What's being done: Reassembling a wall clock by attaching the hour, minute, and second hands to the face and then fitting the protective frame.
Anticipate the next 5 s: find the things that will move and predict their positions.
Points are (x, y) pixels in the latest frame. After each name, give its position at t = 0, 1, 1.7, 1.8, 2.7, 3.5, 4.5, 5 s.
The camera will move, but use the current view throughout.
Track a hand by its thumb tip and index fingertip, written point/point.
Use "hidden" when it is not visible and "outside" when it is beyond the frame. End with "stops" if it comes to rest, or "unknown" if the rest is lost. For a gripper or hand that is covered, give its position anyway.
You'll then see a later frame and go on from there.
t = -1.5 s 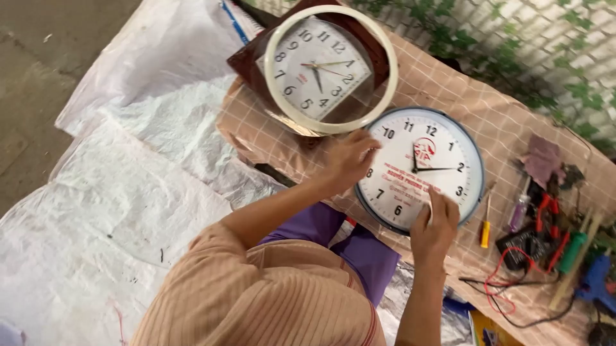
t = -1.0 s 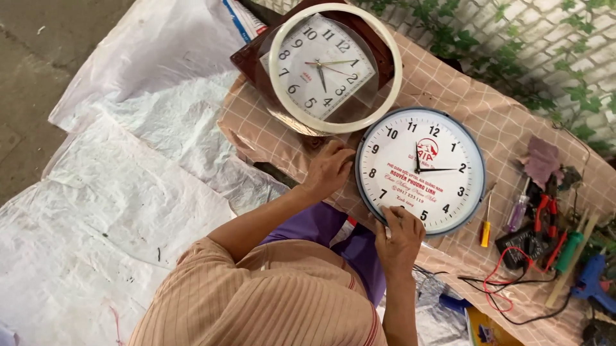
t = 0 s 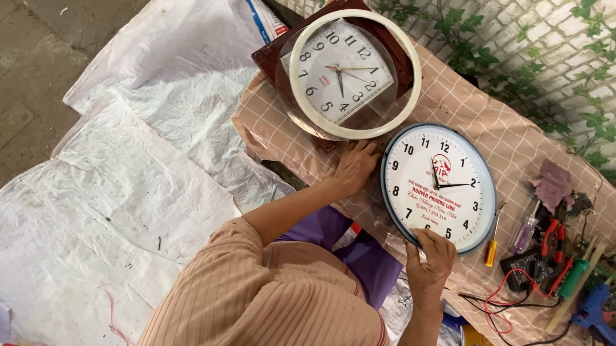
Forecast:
left hand: (366, 165)/(373, 161) (385, 184)/(390, 172) (387, 169)/(392, 145) (408, 156)/(417, 140) (450, 112)/(446, 104) (435, 191)/(431, 184) (435, 187)/(430, 185) (433, 187)/(429, 184)
right hand: (407, 241)/(413, 231) (406, 248)/(435, 236) (440, 255)/(456, 251) (444, 259)/(460, 255) (442, 277)/(447, 272) (453, 196)/(446, 184) (444, 203)/(443, 187) (445, 201)/(442, 187)

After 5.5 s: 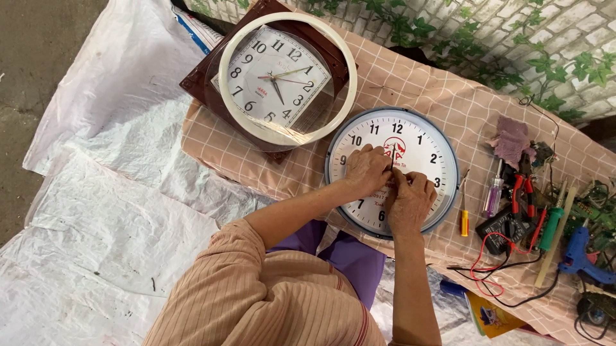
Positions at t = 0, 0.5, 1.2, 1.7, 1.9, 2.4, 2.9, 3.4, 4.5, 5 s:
thin red second hand: hidden hidden hidden hidden hidden hidden hidden hidden (413, 178) (399, 207)
left hand: (387, 172)/(383, 171) (387, 172)/(384, 171) (387, 173)/(384, 172) (387, 173)/(385, 171) (387, 173)/(384, 172) (390, 173)/(385, 170) (382, 97)/(387, 94) (377, 89)/(382, 85) (407, 177)/(410, 177) (398, 209)/(400, 206)
right hand: (400, 186)/(394, 171) (399, 186)/(395, 173) (397, 185)/(395, 173) (398, 185)/(395, 172) (399, 186)/(396, 173) (400, 188)/(400, 173) (398, 262)/(398, 259) (364, 249)/(365, 242) (432, 226)/(437, 216) (413, 207)/(408, 206)

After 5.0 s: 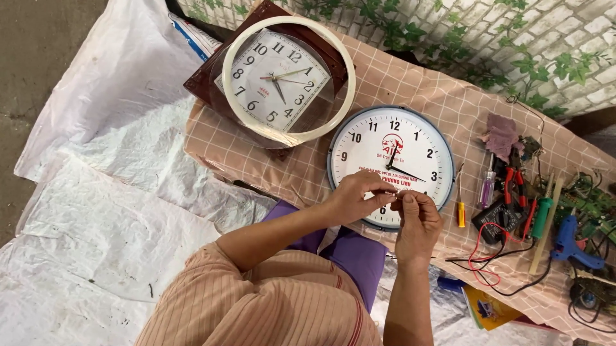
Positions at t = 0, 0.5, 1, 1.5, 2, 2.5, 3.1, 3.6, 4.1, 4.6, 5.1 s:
thin red second hand: (396, 194) (390, 198) (388, 196) (397, 173) (411, 167) (409, 165) (409, 165) (408, 167) (393, 164) hidden hidden
left hand: (394, 195)/(397, 192) (387, 196)/(389, 196) (379, 194)/(382, 195) (384, 168)/(390, 168) (383, 166)/(386, 168) (384, 167)/(385, 168) (384, 166)/(384, 168) (384, 166)/(385, 168) (383, 166)/(384, 168) (383, 164)/(382, 166) (383, 160)/(383, 162)
right hand: (408, 194)/(404, 194) (397, 197)/(394, 197) (393, 195)/(393, 197) (401, 173)/(401, 176) (400, 166)/(400, 168) (401, 173)/(403, 174) (405, 181)/(404, 179) (403, 183)/(402, 179) (397, 165)/(395, 164) (395, 168)/(394, 166) (399, 172)/(395, 167)

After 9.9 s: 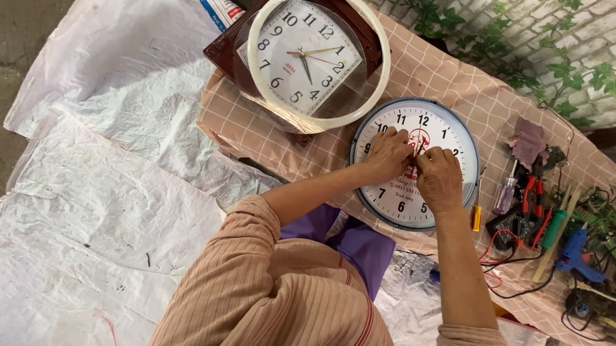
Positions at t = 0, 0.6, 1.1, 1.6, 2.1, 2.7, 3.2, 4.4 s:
left hand: (409, 158)/(405, 159) (407, 156)/(406, 159) (403, 154)/(406, 155) (402, 156)/(407, 159) (403, 157)/(409, 160) (409, 145)/(408, 151) (411, 141)/(412, 149) (421, 145)/(427, 143)
right hand: (425, 164)/(418, 162) (425, 164)/(421, 162) (417, 163)/(420, 164) (423, 164)/(418, 162) (419, 165)/(418, 164) (411, 180)/(418, 173) (415, 184)/(414, 167) (429, 173)/(429, 169)

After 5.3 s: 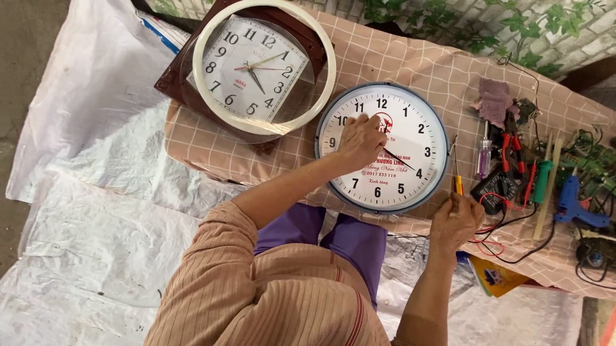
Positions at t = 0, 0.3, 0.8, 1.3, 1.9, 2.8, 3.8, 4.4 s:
thin red second hand: hidden hidden (375, 126) (399, 138) (382, 144) (377, 145) (393, 157) (393, 157)
left hand: (378, 144)/(378, 147) (380, 143)/(379, 148) (386, 148)/(376, 145) (383, 148)/(379, 147) (375, 152)/(373, 141) (332, 157)/(323, 135) stops
right hand: (451, 201)/(455, 195) (443, 199)/(446, 192) (415, 175)/(415, 170) (403, 173)/(401, 169) (385, 149)/(385, 147) (387, 145)/(389, 146) (478, 175)/(490, 168) (504, 164)/(516, 162)

